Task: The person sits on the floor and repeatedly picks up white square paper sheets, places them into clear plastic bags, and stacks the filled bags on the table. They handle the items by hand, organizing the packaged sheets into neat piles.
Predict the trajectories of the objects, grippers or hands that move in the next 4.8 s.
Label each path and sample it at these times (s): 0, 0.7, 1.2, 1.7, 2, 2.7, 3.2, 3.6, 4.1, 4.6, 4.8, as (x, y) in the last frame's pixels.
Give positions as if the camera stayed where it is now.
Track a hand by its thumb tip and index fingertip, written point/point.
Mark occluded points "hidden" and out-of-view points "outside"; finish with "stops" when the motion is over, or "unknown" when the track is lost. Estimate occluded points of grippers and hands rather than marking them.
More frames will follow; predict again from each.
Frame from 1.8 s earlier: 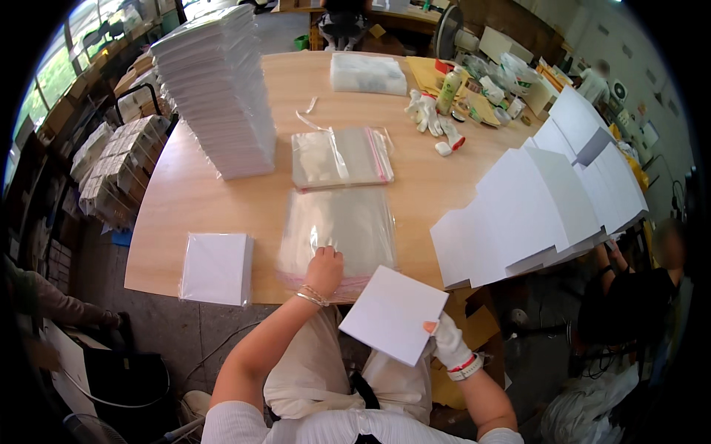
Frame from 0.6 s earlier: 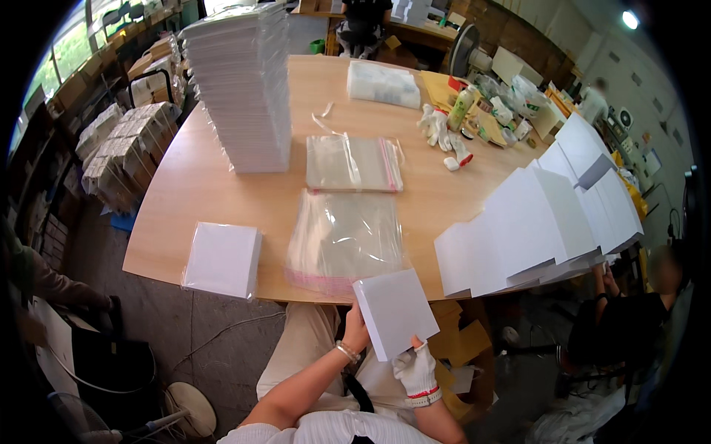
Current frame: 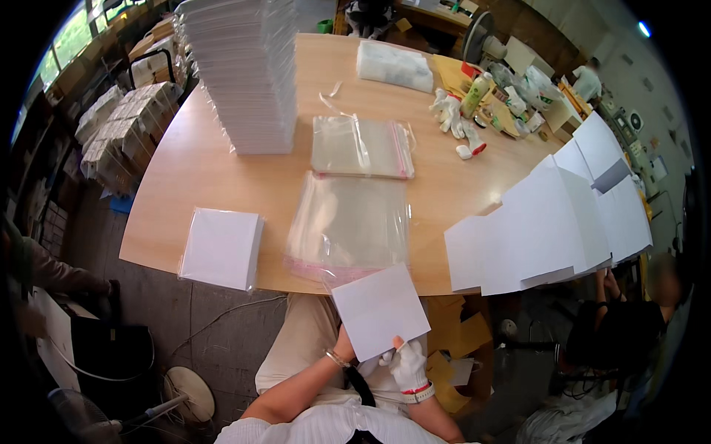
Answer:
white square paper stack: (381, 312) (381, 315) (384, 322) (397, 310) (393, 310) (390, 306) (382, 297) (376, 265) stops
clear plastic bag: (350, 233) (349, 238) (349, 240) (351, 238) (351, 238) (359, 245) (375, 278) (375, 271) (374, 274) (370, 279) (366, 275)
left hand: (371, 327)/(372, 322) (375, 335)/(376, 323) (359, 321)/(360, 314) (362, 332)/(366, 323) (379, 339)/(380, 331) (374, 336)/(377, 330) (367, 336)/(371, 330) (369, 337)/(367, 328) (342, 332)/(354, 333) (324, 330)/(330, 321) (331, 325)/(344, 320)
right hand: (399, 336)/(393, 334) (400, 336)/(395, 333) (403, 344)/(398, 339) (407, 336)/(402, 333) (404, 337)/(398, 336) (398, 335)/(392, 335) (396, 336)/(388, 328) (399, 310)/(389, 300) (358, 337)/(361, 334) (442, 354)/(443, 345) (414, 313)/(417, 306)

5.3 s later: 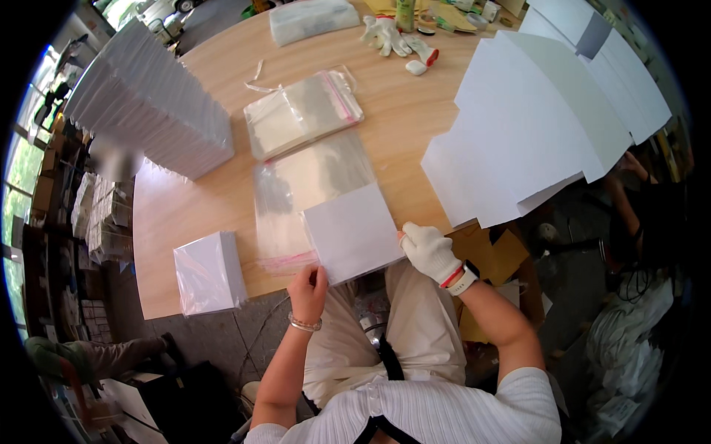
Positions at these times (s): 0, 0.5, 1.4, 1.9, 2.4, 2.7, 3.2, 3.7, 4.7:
white square paper stack: (353, 233) (349, 234) (203, 263) (207, 267) (200, 275) stops
clear plastic bag: (353, 234) (354, 232) (205, 261) (208, 267) (200, 275) stops
white square paper stack: (564, 98) (564, 98) (564, 98) (564, 98) (564, 98) (572, 93) (616, 100) (398, 274) (385, 233)
left hand: (322, 270)/(320, 274) (324, 269)/(320, 265) (184, 294)/(182, 276) (191, 293)/(192, 279) (279, 279)/(275, 262) (326, 264)/(331, 246) (335, 243)/(334, 235) (332, 228)/(331, 224) (329, 239)/(331, 236)
right hand: (404, 235)/(411, 239) (399, 236)/(409, 234) (247, 286)/(235, 259) (236, 294)/(225, 271) (626, 196)/(598, 180) (641, 139)/(603, 136) (657, 167)/(652, 127) (440, 283)/(434, 255) (416, 250)/(414, 245)

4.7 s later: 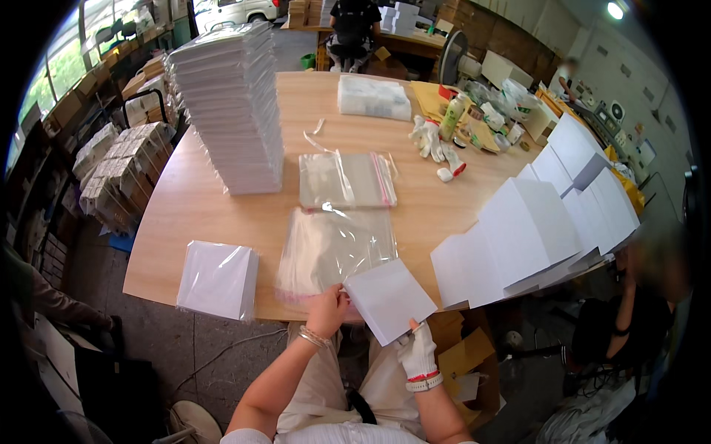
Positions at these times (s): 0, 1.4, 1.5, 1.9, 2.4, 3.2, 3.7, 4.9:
white square paper stack: (390, 301) (382, 318) (380, 309) (378, 291) (378, 292) (381, 292) (375, 295) (213, 272)
clear plastic bag: (339, 259) (376, 302) (383, 308) (379, 302) (378, 306) (377, 296) (373, 296) (213, 272)
left hand: (343, 293)/(345, 291) (382, 357)/(386, 349) (384, 362)/(388, 355) (363, 351)/(359, 342) (341, 350)/(356, 354) (338, 334)/(338, 331) (335, 317)/(330, 318) (169, 282)/(164, 267)
right hand: (413, 319)/(411, 316) (400, 358)/(397, 348) (400, 352)/(397, 338) (402, 355)/(394, 351) (366, 366)/(369, 361) (421, 324)/(420, 326) (411, 310)/(418, 314) (252, 304)/(263, 307)

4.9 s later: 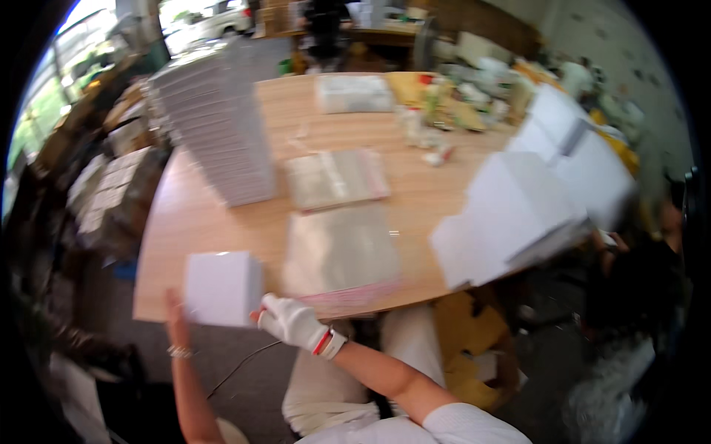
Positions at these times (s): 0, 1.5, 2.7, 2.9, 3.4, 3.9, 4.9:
white square paper stack: (539, 191) (538, 221) (465, 315) (419, 319) (393, 311) (390, 296) (404, 302)
left hand: (178, 305)/(171, 290) (515, 258)/(531, 262) (371, 297)/(374, 288) (346, 281)/(344, 276) (346, 276)/(344, 272) (341, 270)/(339, 262) (376, 311)/(374, 300)
right hand: (261, 313)/(272, 314) (538, 283)/(549, 264) (502, 332)/(498, 309) (455, 325)/(445, 309) (429, 308)/(418, 307) (424, 294)/(415, 295) (428, 319)/(423, 317)

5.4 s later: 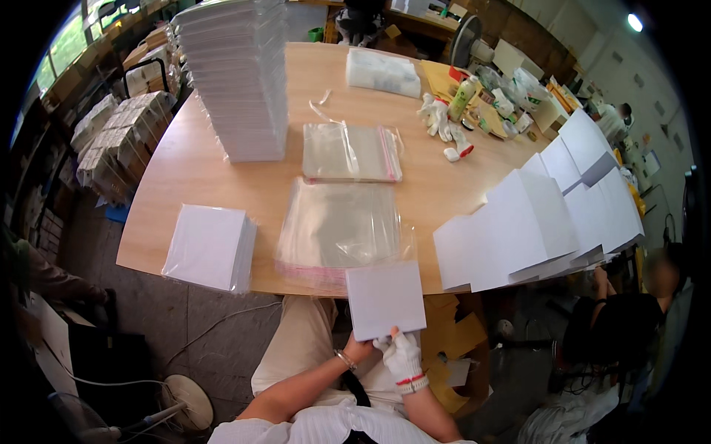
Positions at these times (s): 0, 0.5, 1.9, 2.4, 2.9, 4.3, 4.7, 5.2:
white square paper stack: (386, 300) (383, 266) (378, 270) (373, 275) (370, 275) (200, 245) stops
clear plastic bag: (372, 261) (381, 272) (376, 280) (372, 278) (370, 275) (200, 245) stops
white square paper stack: (547, 212) (547, 212) (547, 212) (547, 212) (547, 212) (547, 212) (549, 217) (542, 246)
left hand: (377, 338)/(382, 330) (378, 332)/(378, 330) (328, 323)/(334, 316) (335, 300)/(333, 300) (336, 282)/(331, 275) (464, 309)/(487, 296) (512, 295)/(526, 278) (507, 276)/(521, 279)
right hand: (397, 330)/(393, 328) (400, 311)/(394, 300) (439, 346)/(442, 338) (416, 303)/(416, 306) (413, 291)/(416, 302) (541, 272)/(554, 260) (547, 278)/(557, 263) (524, 309)/(538, 290)

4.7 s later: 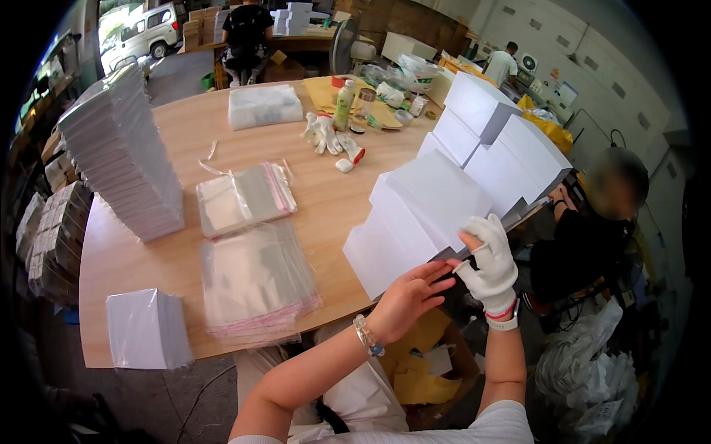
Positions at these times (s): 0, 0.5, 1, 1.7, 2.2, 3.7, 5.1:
white square paper stack: (440, 194) (439, 225) (443, 226) (439, 302) (331, 324) (341, 327) (314, 293)
clear plastic bag: (258, 282) (258, 282) (258, 282) (258, 282) (255, 280) (258, 287) (304, 300)
left hand: (430, 286)/(444, 260) (414, 270)/(434, 266) (418, 268)/(419, 263) (319, 309)/(319, 302) (271, 300)/(269, 297) (312, 335)/(304, 328) (335, 354)/(333, 349)
right hand: (464, 254)/(468, 237) (446, 296)/(449, 275) (496, 283)/(463, 288) (469, 339)/(473, 304) (362, 326)/(354, 314) (361, 348)/(358, 348) (337, 325)/(329, 321)

